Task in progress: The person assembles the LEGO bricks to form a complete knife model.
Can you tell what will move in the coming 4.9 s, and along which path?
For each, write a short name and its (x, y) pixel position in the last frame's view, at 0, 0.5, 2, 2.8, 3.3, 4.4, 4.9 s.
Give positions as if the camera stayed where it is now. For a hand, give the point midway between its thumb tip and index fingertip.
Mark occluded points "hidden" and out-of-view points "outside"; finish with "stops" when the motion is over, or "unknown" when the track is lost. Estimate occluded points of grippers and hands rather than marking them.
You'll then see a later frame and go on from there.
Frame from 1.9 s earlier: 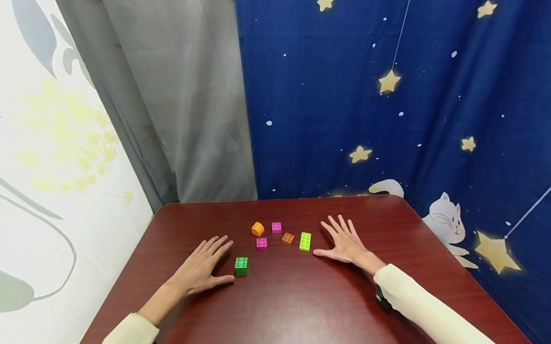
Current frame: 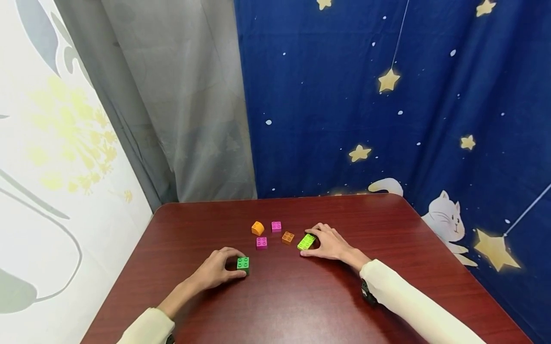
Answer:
long lime green brick: (307, 243) (306, 245) (284, 249) (257, 255) (249, 258) stops
right hand: (298, 243) (299, 246) (276, 252) (249, 259) (241, 261) (240, 262) (256, 252)

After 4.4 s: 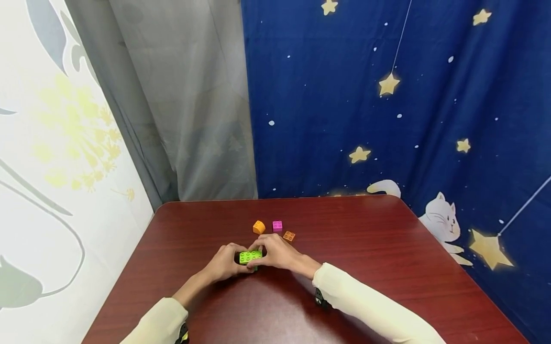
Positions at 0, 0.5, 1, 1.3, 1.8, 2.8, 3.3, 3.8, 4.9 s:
dark orange square brick: (289, 236) (289, 236) (289, 236) (290, 236) (290, 236) (279, 238) (270, 241) (258, 247) (251, 253)
right hand: (243, 260) (258, 250) (280, 234) (281, 236) (282, 238) (270, 239) (261, 242) (250, 250) (243, 255)

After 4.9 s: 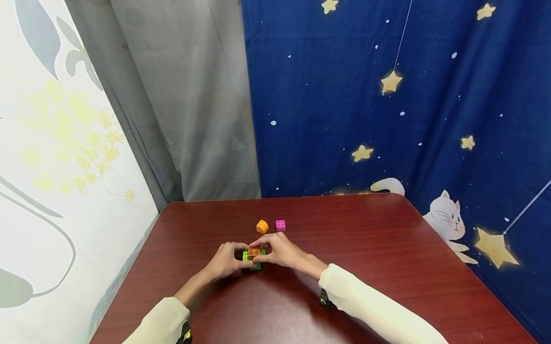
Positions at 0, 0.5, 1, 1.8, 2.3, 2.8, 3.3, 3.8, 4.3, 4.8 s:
pink square brick: (266, 241) (266, 241) (266, 241) (266, 241) (266, 241) (271, 241) (270, 241) (265, 241) (259, 245) (255, 248)
right hand: (246, 255) (246, 256) (247, 254) (261, 240) (259, 242) (262, 241) (262, 242) (257, 242) (251, 247) (247, 250)

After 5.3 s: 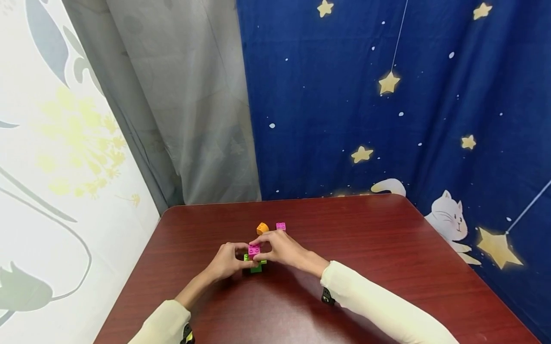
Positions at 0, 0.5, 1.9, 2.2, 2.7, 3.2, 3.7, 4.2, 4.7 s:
pink square brick: (281, 226) (281, 226) (281, 226) (280, 228) (280, 227) (280, 234) (280, 238) (275, 235) (267, 237)
right hand: (247, 253) (246, 254) (280, 228) (278, 227) (274, 228) (273, 236) (272, 239) (267, 237) (259, 238)

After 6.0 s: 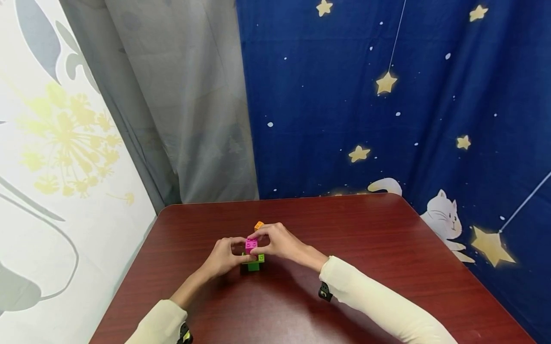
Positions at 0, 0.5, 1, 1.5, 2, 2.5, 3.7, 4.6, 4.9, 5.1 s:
bright orange curved brick: (259, 226) (259, 226) (259, 226) (259, 226) (259, 226) (261, 227) (271, 242) (267, 236) (259, 235) (255, 237)
right hand: (244, 247) (244, 248) (246, 247) (263, 239) (261, 230) (253, 229) (263, 244) (259, 237) (252, 236) (247, 238)

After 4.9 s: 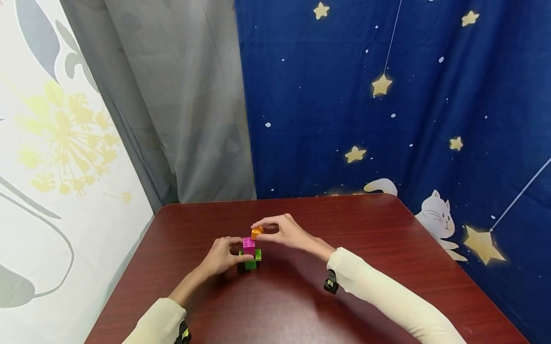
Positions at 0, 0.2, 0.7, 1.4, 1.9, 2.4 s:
bright orange curved brick: (257, 232) (252, 234) (248, 238) (248, 241) (249, 241) (254, 240)
right hand: (249, 234) (245, 236) (240, 240) (241, 241) (241, 242) (247, 244)

